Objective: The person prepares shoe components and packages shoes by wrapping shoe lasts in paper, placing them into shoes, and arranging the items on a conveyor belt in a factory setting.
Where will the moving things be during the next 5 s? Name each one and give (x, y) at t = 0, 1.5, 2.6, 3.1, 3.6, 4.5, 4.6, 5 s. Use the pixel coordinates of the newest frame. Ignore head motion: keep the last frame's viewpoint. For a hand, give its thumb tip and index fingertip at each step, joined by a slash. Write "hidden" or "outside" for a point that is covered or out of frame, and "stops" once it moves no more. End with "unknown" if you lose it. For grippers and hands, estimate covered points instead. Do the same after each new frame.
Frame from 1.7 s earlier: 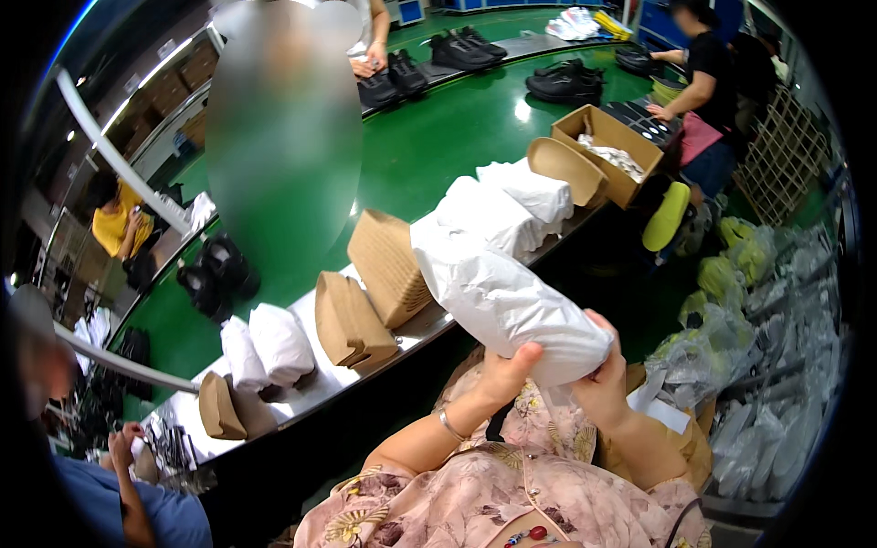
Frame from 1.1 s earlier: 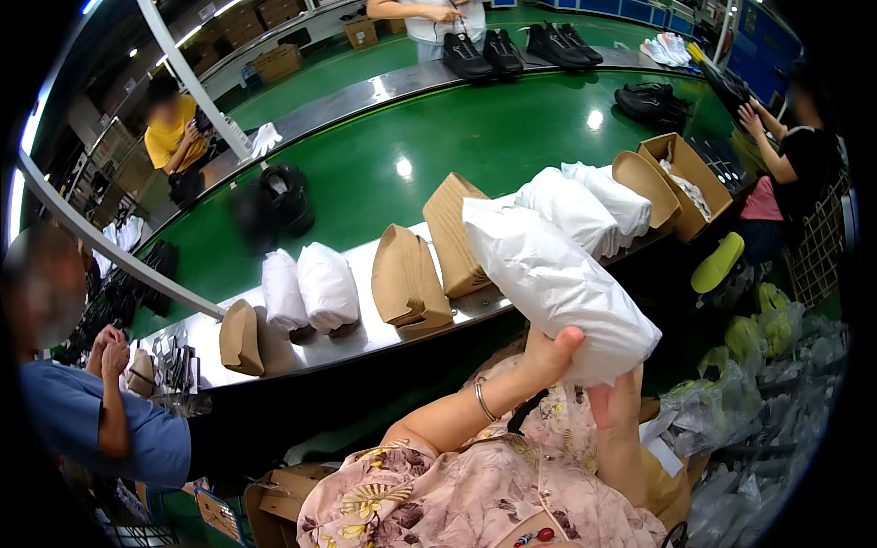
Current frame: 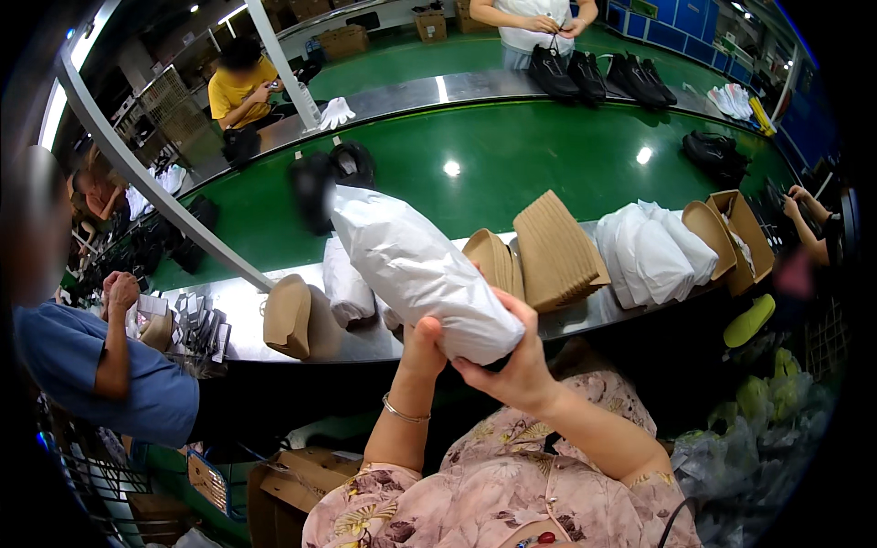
paper-wrapped shoe form: (425, 277) (402, 269) stops
small stack of cardboard shoe forms: (288, 316) (300, 320) (317, 342) (317, 348) (314, 367) (304, 303) stops
single cardboard shoe form: hidden hidden hidden (304, 332) (322, 285) (531, 312) (538, 327) (633, 384)
left hand: (425, 321)/(454, 266) (282, 331)/(281, 326) (293, 349)/(293, 329) (284, 350)/(277, 303) (277, 350)/(262, 331) (274, 282)/(275, 265) (414, 323)/(411, 282) (623, 362)/(626, 363)
right hand: (456, 363)/(501, 292) (321, 337)/(312, 326) (310, 358)/(309, 356) (315, 358)/(313, 355) (338, 289)/(337, 288) (572, 301)/(562, 291) (582, 313)/(569, 304) (654, 388)/(644, 378)

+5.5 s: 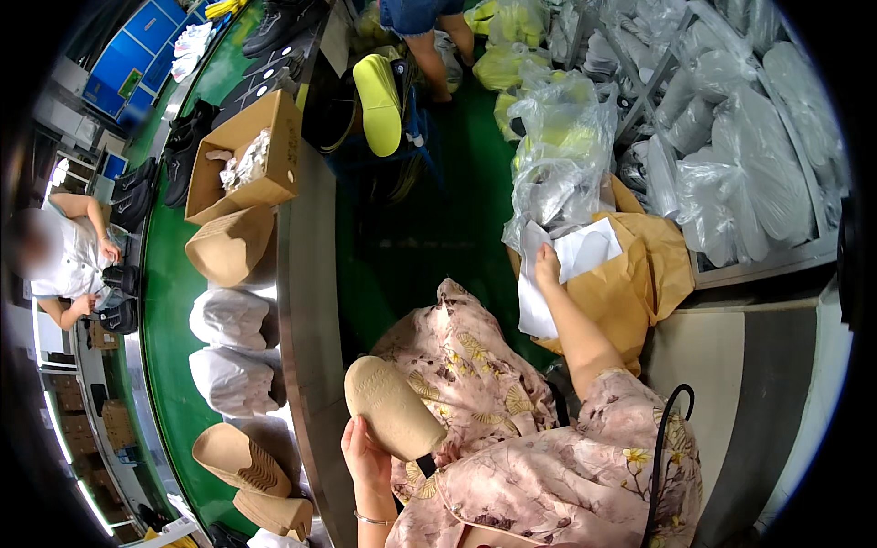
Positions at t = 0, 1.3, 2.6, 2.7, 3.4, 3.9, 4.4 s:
single cardboard shoe form: (392, 408) (421, 332) (329, 399) (328, 400) (314, 404) (325, 400) (333, 392)
white tissue paper sheet: (551, 274) (485, 281) (328, 462) (328, 463) (301, 460) (320, 455) (318, 433)
left hand: (359, 416)/(368, 407) (402, 337)/(408, 335) (335, 412)/(330, 392) (335, 415)/(328, 396) (323, 426)/(316, 408) (301, 421)/(301, 398) (238, 399)/(246, 391)
right hand: (539, 247)/(542, 244) (464, 343)/(459, 335) (352, 404)/(305, 369) (362, 411)/(305, 376) (369, 430)/(299, 378) (375, 417)/(313, 352) (396, 405)/(328, 356)

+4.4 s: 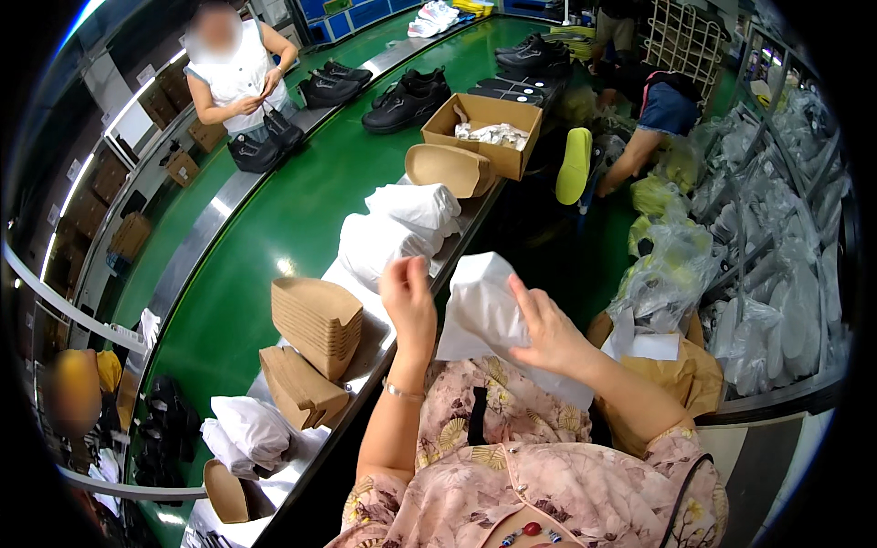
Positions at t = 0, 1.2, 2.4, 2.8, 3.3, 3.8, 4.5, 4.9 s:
single cardboard shoe form: (488, 310) (484, 294) (481, 322) (439, 285) (455, 310) (448, 311) (433, 299) (429, 289)
white tissue paper sheet: (488, 318) (501, 335) (486, 333) (445, 288) (460, 324) (460, 332) (433, 299) (429, 289)
left hand: (418, 261)/(420, 264) (477, 330)/(471, 304) (460, 330)/(469, 305) (468, 300)/(408, 281) (428, 330)/(447, 298) (436, 338)/(457, 302) (397, 303)/(422, 279) (390, 304)/(416, 272)
right hand: (519, 350)/(519, 277) (491, 323)/(472, 322) (498, 331)/(480, 329) (505, 340)/(506, 301) (495, 290)/(475, 293) (481, 289)/(456, 283) (473, 327)/(494, 284) (476, 308)/(472, 305)

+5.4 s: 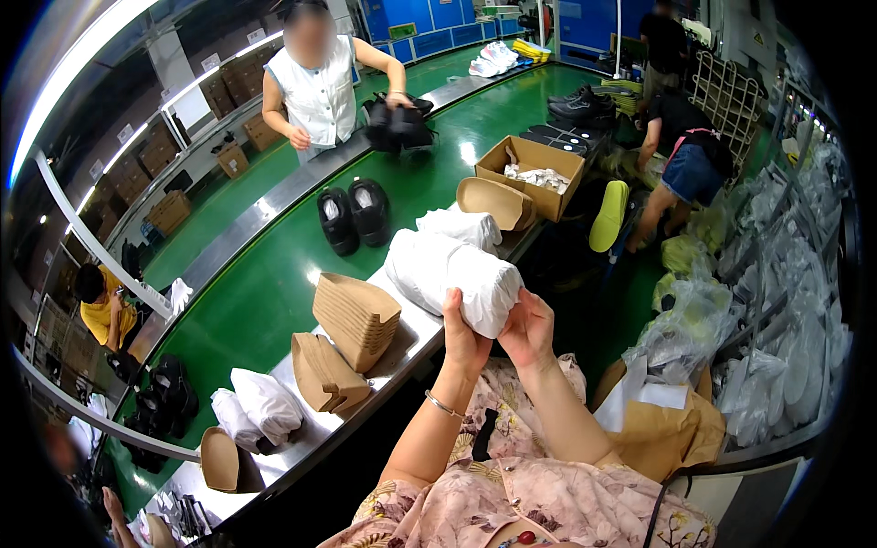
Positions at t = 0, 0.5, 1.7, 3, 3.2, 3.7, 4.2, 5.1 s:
single cardboard shoe form: (476, 286) (468, 279) (442, 283) (370, 190) (328, 223) (271, 278) (270, 292) hidden
white tissue paper sheet: (476, 286) (468, 279) (442, 283) (370, 190) (328, 223) (271, 278) (270, 292) hidden
black sneaker: (384, 126) (384, 126) (384, 126) (263, 268) (263, 287) (261, 284) (253, 289) (258, 299)
left hand: (451, 288)/(474, 269) (450, 280)/(460, 265) (408, 258)/(377, 241) (268, 249)/(260, 261) (271, 300)/(261, 314) (274, 278)/(269, 279) (265, 281)/(264, 284) (262, 286)/(259, 290)
right hand: (530, 288)/(504, 272) (513, 283)/(505, 271) (448, 309)/(463, 264) (386, 200)/(393, 166) (345, 227)/(351, 196) (286, 288)/(283, 260) (282, 307)/(281, 289) (281, 307)/(287, 301)

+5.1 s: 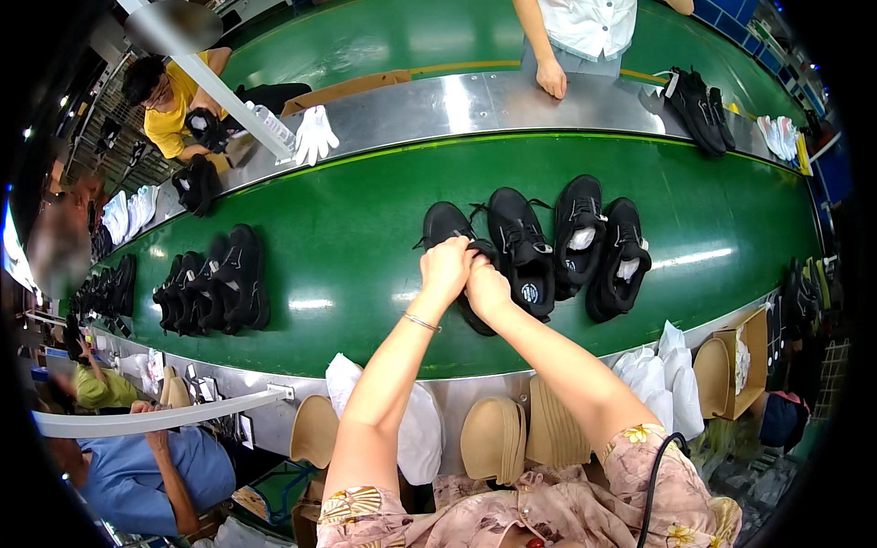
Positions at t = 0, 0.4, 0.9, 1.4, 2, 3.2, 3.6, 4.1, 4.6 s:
paper-wrapped shoe form: (421, 432) (421, 432) (421, 432) (411, 425) (459, 403) (516, 270) (511, 265) (510, 254) (504, 257)
black sneaker: (522, 252) (522, 252) (522, 252) (522, 252) (522, 252) (502, 246) (496, 242) stops
left hand: (475, 251)/(466, 249) (487, 248)/(474, 242) (354, 435)/(353, 434) (412, 462)/(408, 456) (433, 404)/(444, 377) (516, 246)/(508, 240) (511, 245)/(503, 239) (506, 245)/(498, 241) (497, 243)/(490, 237)
right hand: (474, 272)/(483, 265) (470, 274)/(479, 260) (431, 463)/(448, 416) (427, 480)/(450, 434) (490, 454)/(519, 406) (510, 290)/(530, 275) (500, 290)/(524, 276) (501, 267)/(515, 266) (499, 270)/(507, 265)

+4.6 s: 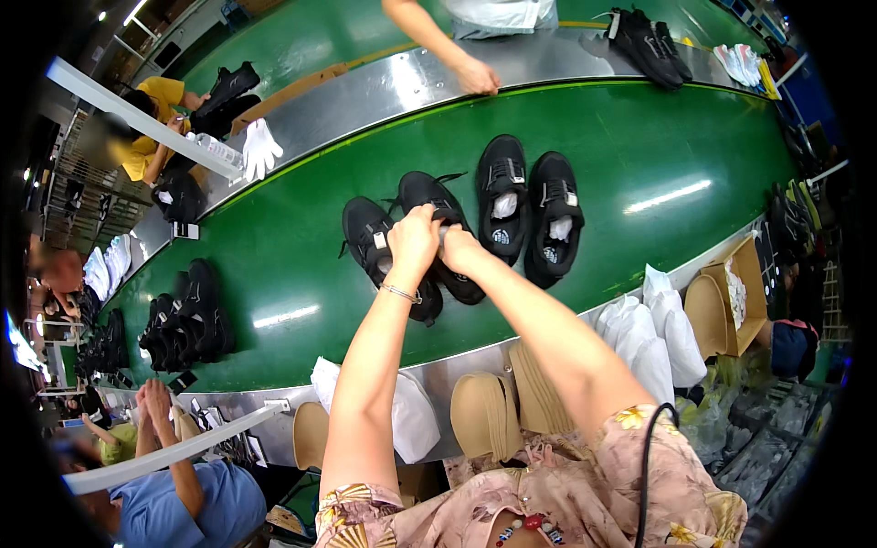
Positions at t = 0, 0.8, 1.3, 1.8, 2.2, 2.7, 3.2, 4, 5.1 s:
black sneaker: (438, 226) (520, 46) stops
paper-wrapped shoe form: (634, 342) (634, 342) (631, 352) (292, 274) (280, 187) (289, 148) (278, 153) (274, 160) (274, 160)
paper-wrapped shoe form: (673, 326) (673, 326) (675, 332) (733, 186) (344, 145) (345, 123) (318, 126) (312, 132) (312, 132)
left hand: (432, 221)/(424, 218) (641, 405)/(607, 375) (659, 389)/(642, 366) (380, 346)/(246, 329) (290, 197)/(260, 193) (307, 155)/(274, 157) (294, 165)/(268, 164) (284, 411)/(242, 392) (463, 383)/(476, 384)
right hand: (442, 248)/(452, 240) (678, 379)/(707, 361) (671, 364)/(693, 345) (711, 259)/(756, 195) (347, 148)/(373, 132) (343, 136)/(371, 116) (334, 145)/(344, 126) (565, 130)/(546, 99) (480, 413)/(477, 397)

